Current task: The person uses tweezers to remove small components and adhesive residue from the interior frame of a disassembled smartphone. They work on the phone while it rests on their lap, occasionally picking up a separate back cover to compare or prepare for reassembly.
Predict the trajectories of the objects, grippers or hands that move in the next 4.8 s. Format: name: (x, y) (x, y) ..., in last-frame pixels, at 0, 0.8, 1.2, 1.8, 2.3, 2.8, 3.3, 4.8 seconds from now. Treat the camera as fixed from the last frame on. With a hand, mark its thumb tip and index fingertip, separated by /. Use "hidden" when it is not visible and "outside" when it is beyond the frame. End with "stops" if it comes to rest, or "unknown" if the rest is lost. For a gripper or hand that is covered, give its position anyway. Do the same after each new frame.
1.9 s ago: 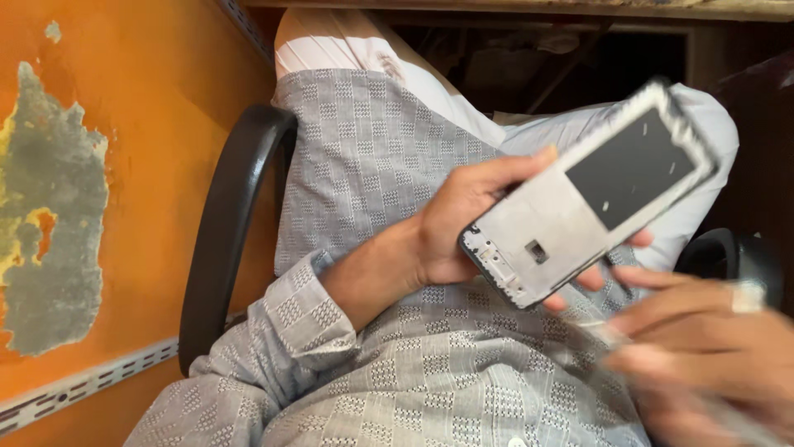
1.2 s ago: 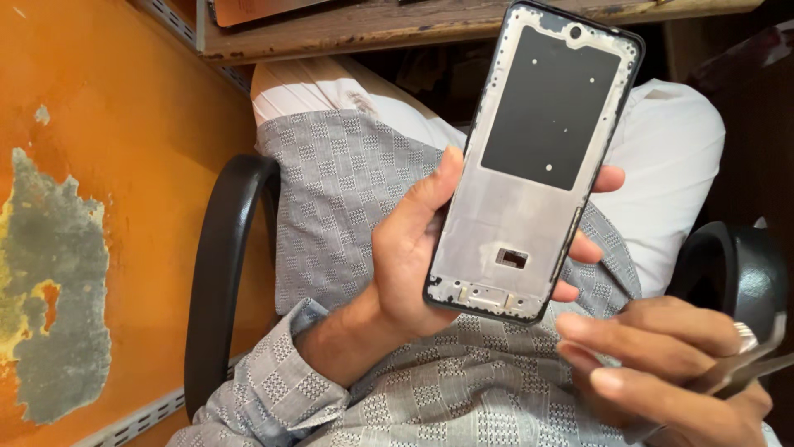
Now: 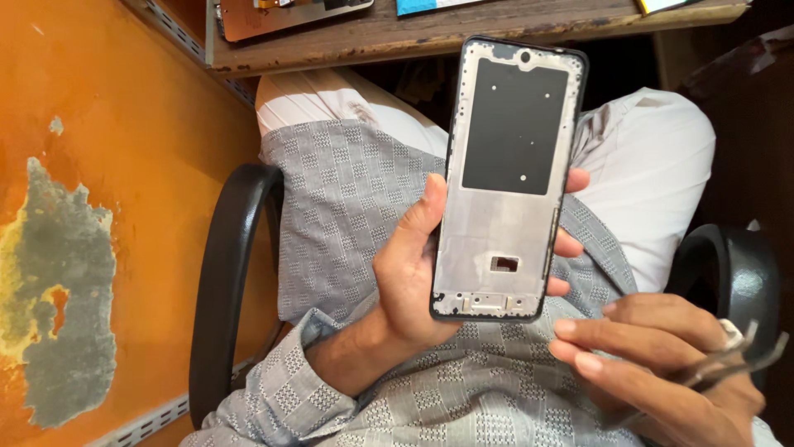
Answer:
silver and black smartphone frame: (509, 180) (506, 181) (515, 182) (539, 238) (546, 252) (550, 266) (538, 296) (528, 311)
curved metal tweezers: (695, 379) (651, 372) (561, 351) (703, 358) (698, 348) (708, 342) (746, 354) (684, 279)
left hand: (425, 172)/(538, 165) (429, 177)/(540, 170) (441, 172)/(547, 172) (469, 188)/(586, 212) (478, 205)/(585, 217) (488, 222)/(588, 248) (484, 212)/(592, 182) (497, 223)/(586, 275)
right hand: (588, 365)/(583, 337) (544, 363)/(559, 356) (504, 381)/(512, 370) (607, 331)/(615, 317) (609, 330)/(613, 316) (601, 324)/(623, 309) (695, 334)/(722, 269) (617, 245)/(653, 216)

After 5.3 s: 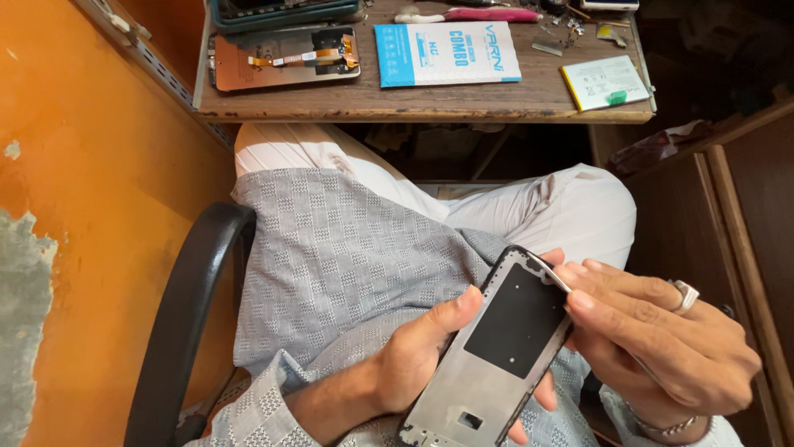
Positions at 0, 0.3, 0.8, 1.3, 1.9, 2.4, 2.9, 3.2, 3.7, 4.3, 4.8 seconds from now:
silver and black smartphone frame: (495, 360) (494, 361) (493, 368) (492, 372) (496, 383) (498, 386) (502, 390) (506, 394) (504, 393) (515, 396) (511, 399)
curved metal tweezers: (608, 329) (617, 333) (611, 338) (613, 341) (620, 347) (630, 349) (637, 354) (647, 357) (676, 348) (636, 291) (645, 305)
left hand: (466, 284)/(542, 319) (464, 283)/(543, 327) (467, 293)/(530, 303) (463, 302)/(538, 285) (483, 323)/(531, 358) (478, 340)/(530, 360) (478, 322)/(547, 348) (473, 316)/(556, 307) (476, 317)/(567, 284) (475, 350)/(531, 336) (462, 338)/(521, 326)
right hand: (566, 293)/(577, 275) (571, 296)/(585, 279) (580, 304)/(583, 289) (586, 302)/(586, 294) (600, 301)/(590, 288) (623, 359)/(611, 318) (588, 344)/(568, 302) (591, 350)/(579, 310) (634, 319)/(635, 273) (563, 285)/(563, 268) (573, 293)/(567, 278)

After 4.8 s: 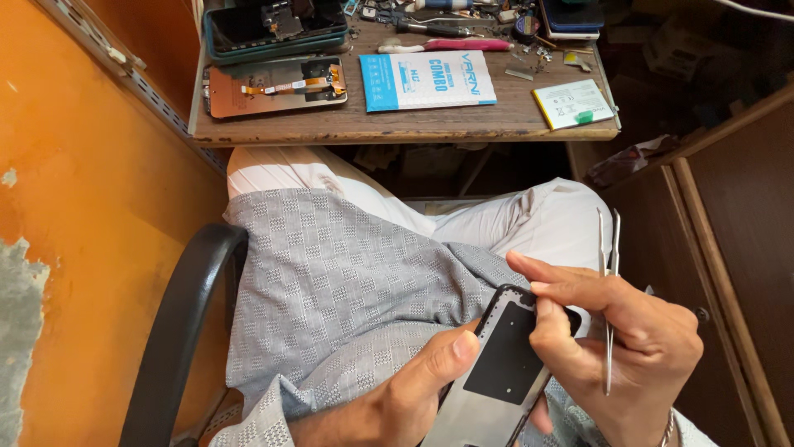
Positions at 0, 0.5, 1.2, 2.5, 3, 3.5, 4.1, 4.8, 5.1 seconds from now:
silver and black smartphone frame: (495, 394) (497, 398) (498, 393) (492, 390) (485, 374) (475, 380) (471, 384) (469, 391) (474, 394)
curved metal tweezers: (609, 298) (598, 297) (640, 302) (593, 300) (666, 315) (582, 335) (559, 335) (553, 346) (552, 345)
left hand: (447, 336)/(504, 326) (449, 329)/(507, 323) (464, 332)/(529, 332) (466, 335)/(527, 342) (457, 311)/(519, 263) (454, 281)/(518, 293) (450, 300)/(503, 304) (455, 302)/(510, 304) (456, 308)/(507, 311)
right hand: (547, 291)/(540, 278) (532, 287)/(529, 273) (575, 291)/(573, 273) (535, 288)/(530, 280) (777, 369)/(655, 248) (546, 306)/(556, 288) (540, 325)/(548, 300) (531, 337)/(528, 317) (528, 333)/(526, 315)

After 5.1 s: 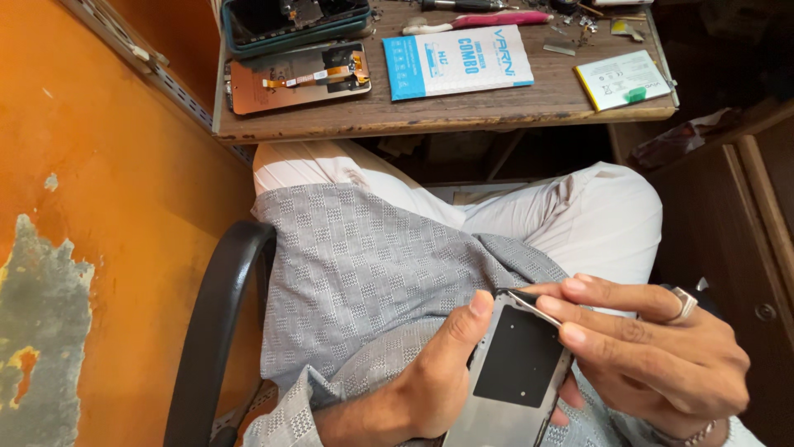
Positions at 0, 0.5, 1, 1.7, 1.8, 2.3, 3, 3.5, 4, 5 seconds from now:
silver and black smartphone frame: (507, 395) (509, 392) (512, 393) (509, 398) (507, 392) (490, 371) (500, 388) (511, 400) (518, 389) (531, 367)
curved metal tweezers: (595, 348) (614, 351) (600, 346) (617, 359) (698, 354) (709, 339) (669, 420) (713, 320) (727, 321) (751, 324)
left hand: (488, 305)/(543, 307) (484, 308)/(533, 308) (486, 306)/(529, 320) (480, 302)/(543, 321) (476, 291)/(559, 316) (446, 248)/(539, 262) (444, 263)/(550, 268) (466, 286)/(554, 298) (489, 326)/(541, 321) (498, 259)/(583, 253)
right hand: (567, 332)/(566, 315) (590, 340)/(590, 320) (574, 340)/(574, 314) (605, 354)/(603, 342) (661, 333)/(659, 323) (636, 305)/(629, 307) (581, 427)/(569, 418) (570, 378)/(554, 326) (509, 414)/(501, 368) outside/(718, 286)

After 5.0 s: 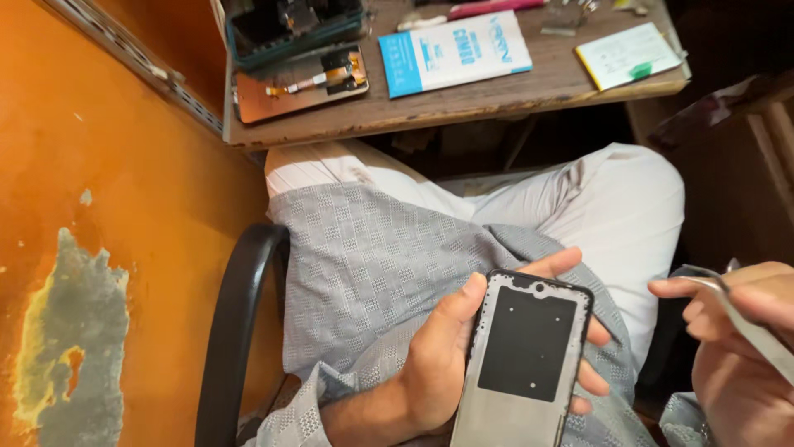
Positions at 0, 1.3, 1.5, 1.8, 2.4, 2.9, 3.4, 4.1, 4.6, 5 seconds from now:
silver and black smartphone frame: (516, 389) (503, 412) (505, 411) hidden hidden hidden hidden hidden (507, 416) (510, 417)
curved metal tweezers: (754, 333) (594, 364) (596, 366) (595, 362) (602, 366) (605, 363) (604, 357) (596, 377) (582, 402) (630, 377)
left hand: (476, 273)/(570, 257) (473, 318)/(519, 341) (469, 319)/(515, 341) unknown
right hand: outside/(717, 289) (551, 336)/(555, 309) (555, 334)/(551, 307) (540, 324)/(549, 303) (541, 329)/(550, 310) (550, 330)/(553, 309) (551, 340)/(551, 318) (526, 334)/(535, 315) (518, 357)/(526, 336) (559, 341)/(561, 318)

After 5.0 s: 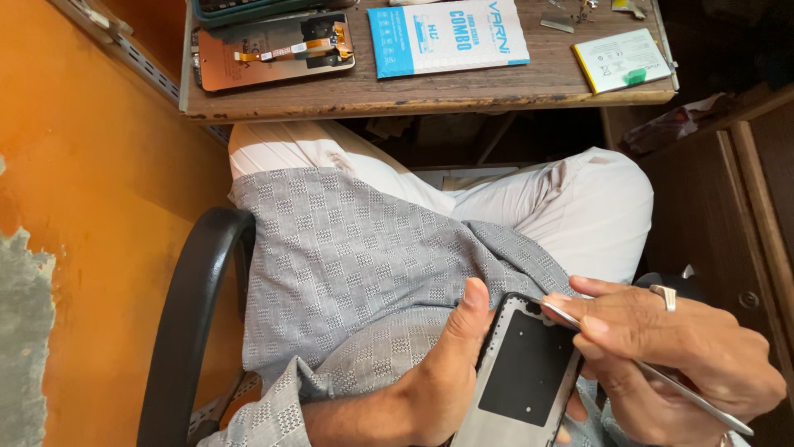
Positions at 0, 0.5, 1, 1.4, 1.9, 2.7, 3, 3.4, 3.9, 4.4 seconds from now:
silver and black smartphone frame: (514, 407) (514, 402) (514, 399) (514, 398) (514, 403) (515, 403) (518, 400) (518, 391) (518, 387) (523, 395)
curved metal tweezers: (643, 366) (613, 367) (610, 355) (611, 357) (613, 365) (615, 377) (619, 398) (616, 390) (613, 387) (632, 376)
left hand: (470, 293)/(518, 319) (480, 283)/(548, 304) (497, 293)/(542, 318) (502, 295)/(547, 322) (496, 296)/(541, 319) (496, 285)/(550, 336) (498, 289)/(551, 330) (500, 284)/(541, 332) (496, 280)/(541, 321) (505, 289)/(554, 328)
right hand: (571, 332)/(576, 307) (549, 329)/(560, 310) (546, 320)/(555, 306) (549, 321)/(557, 308) (549, 332)/(558, 313) (557, 338)/(562, 326) (541, 356)/(549, 343) (540, 372)/(538, 353) (581, 398)/(568, 375) (537, 362)/(515, 314)

